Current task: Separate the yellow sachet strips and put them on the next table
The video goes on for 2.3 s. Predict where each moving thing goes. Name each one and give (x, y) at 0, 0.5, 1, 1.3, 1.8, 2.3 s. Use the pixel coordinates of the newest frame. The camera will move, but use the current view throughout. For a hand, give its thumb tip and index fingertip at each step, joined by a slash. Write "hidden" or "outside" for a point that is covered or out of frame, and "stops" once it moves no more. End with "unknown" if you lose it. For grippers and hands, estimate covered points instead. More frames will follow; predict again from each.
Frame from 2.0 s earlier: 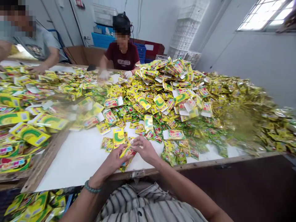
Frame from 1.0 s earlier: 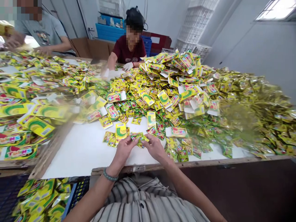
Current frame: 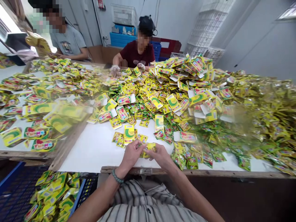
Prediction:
yellow printed card pouch: (129, 134) (129, 125) (140, 149) (141, 153) (140, 155) (139, 156)
small yellow sachet: (150, 149) (149, 140) (153, 136) (147, 139) (145, 142) hidden
left hand: (146, 144)/(145, 145) (129, 133)/(136, 130) (142, 142)/(140, 139) (145, 147)/(143, 141) (143, 147)/(142, 142) (145, 146)/(144, 143)
right hand: (145, 149)/(146, 149) (149, 141)/(149, 140) (150, 137)/(150, 137) (147, 142)/(146, 138) (147, 142)/(149, 145) (143, 149)/(143, 153)

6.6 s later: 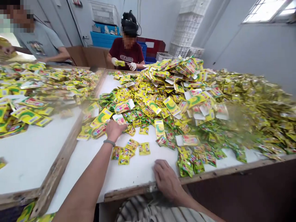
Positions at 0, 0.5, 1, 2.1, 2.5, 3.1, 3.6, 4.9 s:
yellow printed card pouch: (120, 121) (133, 153) (144, 174) (146, 166) (146, 168) (144, 165) (141, 170) (61, 140)
small yellow sachet: (144, 149) (147, 153) (161, 158) (153, 155) hidden hidden hidden hidden
small green sachet: hidden hidden hidden hidden hidden (159, 147) (149, 155) hidden
left hand: (126, 124)/(115, 123) (132, 152)/(126, 149) (145, 172)/(139, 165) (148, 161)/(146, 157) (148, 163)/(146, 159) (146, 162)/(142, 152) (145, 165)/(143, 155) (86, 140)/(67, 137)
right hand: (157, 170)/(154, 172) (147, 156)/(145, 147) (160, 160)/(159, 155) (153, 152)/(152, 154) (151, 155)/(150, 157) (158, 144)/(160, 144) (150, 152)/(153, 154) (167, 149)/(163, 144)

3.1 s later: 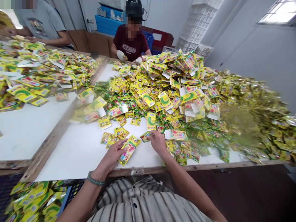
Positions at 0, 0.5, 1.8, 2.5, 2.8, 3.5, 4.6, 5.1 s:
yellow printed card pouch: (129, 150) (125, 154) (51, 120) (23, 114) stops
yellow printed card pouch: (151, 121) (151, 121) (151, 121) (151, 121) (151, 121) (151, 121) (148, 118) (134, 141)
small green sachet: (146, 137) (134, 143) hidden hidden hidden hidden hidden hidden
left hand: (130, 147)/(129, 140) (128, 150)/(129, 142) (74, 121)/(56, 116) (132, 137)/(133, 135) (136, 140)/(134, 140) (132, 142)/(128, 137) (150, 123)/(149, 112) (136, 142)/(133, 136)
right hand: (146, 134)/(148, 135) (136, 140)/(138, 142) (154, 140)/(151, 135) (146, 142)/(145, 138) (141, 144)/(142, 140) (140, 141)/(143, 142) (147, 148)/(144, 146) (145, 143)/(145, 142)

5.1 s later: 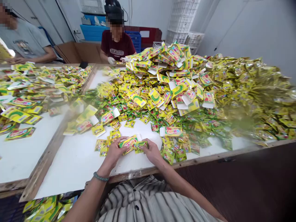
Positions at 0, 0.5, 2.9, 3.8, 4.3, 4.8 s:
yellow printed card pouch: (129, 144) (126, 152) hidden hidden hidden hidden
yellow printed card pouch: (110, 116) (110, 116) (110, 116) (110, 116) (112, 115) (127, 133)
small green sachet: hidden hidden (134, 145) (128, 134) (135, 127) (142, 121)
right hand: (141, 145)/(141, 143) (136, 143)/(139, 141) (133, 144)/(132, 145) (129, 131)/(130, 131) (134, 126)/(134, 126) (140, 122)/(139, 120)

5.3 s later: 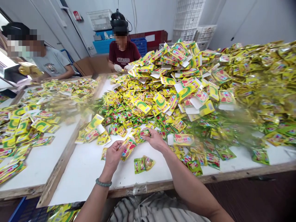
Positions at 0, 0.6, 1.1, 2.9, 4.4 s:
small green sachet: (144, 134) (142, 139) (140, 141) hidden hidden
left hand: (128, 144)/(126, 143) (130, 150)/(128, 146) (129, 148)/(127, 146) unknown
right hand: (141, 136)/(140, 133) (140, 140)/(138, 138) (137, 144)/(136, 141) (134, 140)/(131, 139) (125, 145)/(127, 140)

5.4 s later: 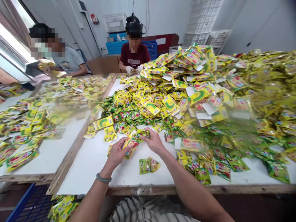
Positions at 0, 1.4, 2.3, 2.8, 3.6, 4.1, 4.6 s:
yellow printed card pouch: (110, 134) (110, 134) (117, 133) (129, 138) (132, 151) stops
small yellow sachet: hidden hidden hidden hidden hidden (152, 138) (141, 139)
right hand: (141, 135)/(141, 132) (138, 136)/(138, 135) (143, 134)/(137, 127) (142, 139)/(139, 136) (142, 138)/(142, 133) (151, 135)/(152, 131) (141, 138)/(148, 136)

